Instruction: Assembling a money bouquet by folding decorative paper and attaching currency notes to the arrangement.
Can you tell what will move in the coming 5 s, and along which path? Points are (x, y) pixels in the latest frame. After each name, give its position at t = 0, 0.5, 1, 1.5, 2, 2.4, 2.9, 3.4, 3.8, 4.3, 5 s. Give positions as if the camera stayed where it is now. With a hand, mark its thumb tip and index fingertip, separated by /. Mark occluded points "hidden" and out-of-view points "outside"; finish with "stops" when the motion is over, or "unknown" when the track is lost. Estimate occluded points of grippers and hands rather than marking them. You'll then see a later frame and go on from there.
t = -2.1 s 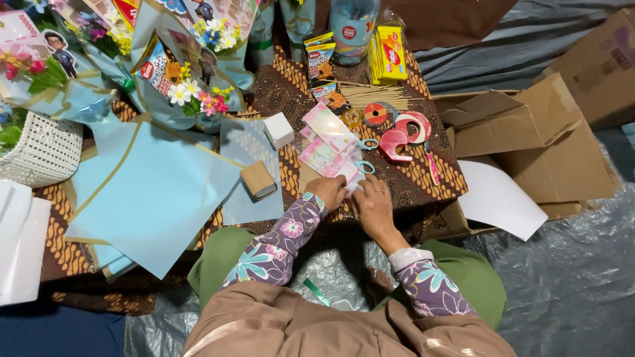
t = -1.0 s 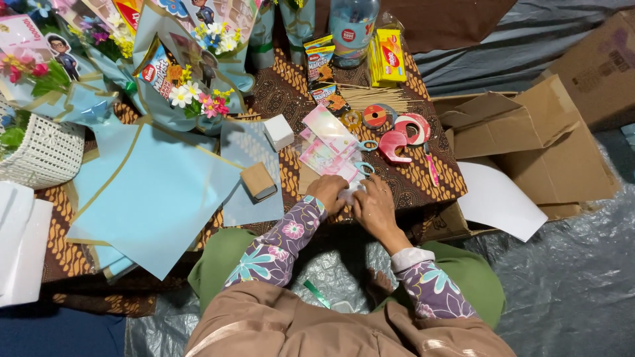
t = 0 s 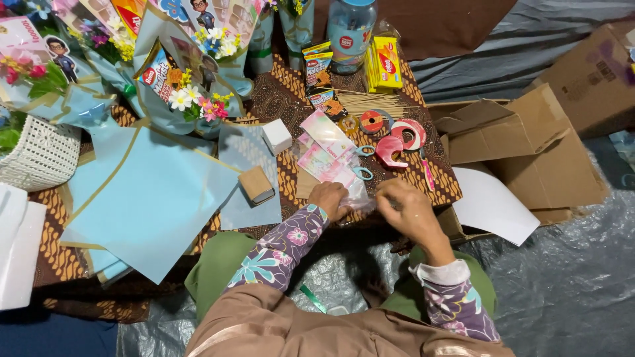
clear plastic sleeve: (357, 197) (359, 174) (242, 138) (227, 143) (230, 140) (234, 139) (240, 144) (243, 139) (242, 142) (264, 137) (244, 138)
pink banknote: (326, 164) (326, 164) (326, 164) (326, 164) (326, 164) (325, 168) (373, 109) (298, 145) (295, 145) (342, 125) (330, 134)
left hand: (347, 208)/(344, 196) (367, 195)/(363, 168) (243, 130)/(249, 132) (218, 133)/(227, 134) (225, 130)/(233, 131) (229, 128)/(236, 130) (242, 133)/(247, 135) (266, 140)/(271, 137) (275, 139)/(271, 138) (277, 135)/(277, 134) (241, 125)/(241, 131)
right hand: (379, 200)/(379, 200) (389, 163)/(391, 158) (347, 172)/(350, 169) (340, 181)/(352, 181) (345, 183)/(349, 181) (357, 179)/(356, 180) (400, 142)/(396, 141) (317, 170)/(317, 168) (324, 164)/(341, 143) (370, 147)/(369, 145) (363, 159)/(364, 156)

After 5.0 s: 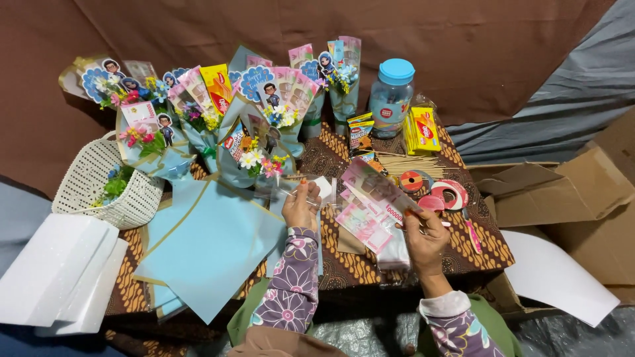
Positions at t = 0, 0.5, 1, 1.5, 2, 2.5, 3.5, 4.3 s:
clear plastic sleeve: (303, 192) (301, 193) (305, 185) (309, 185) (314, 187) (317, 184) (313, 194) (320, 197)
pink banknote: (379, 190) (359, 203) (366, 208) (375, 210) (377, 208) (371, 208) (352, 203) (352, 203)
left hand: (301, 182)/(300, 186) (303, 180)/(303, 186) (312, 180)/(310, 182) (317, 181)/(314, 181) (324, 184)/(321, 185) (327, 186)/(325, 187) (343, 194)/(337, 199) (360, 203)/(346, 195)
right hand: (409, 213)/(410, 210) (390, 217)/(387, 215) (393, 215)/(392, 214) (403, 214)/(402, 214) (408, 211)/(407, 208) (402, 211)/(403, 208) (378, 217)/(379, 219) (373, 220)/(372, 225)

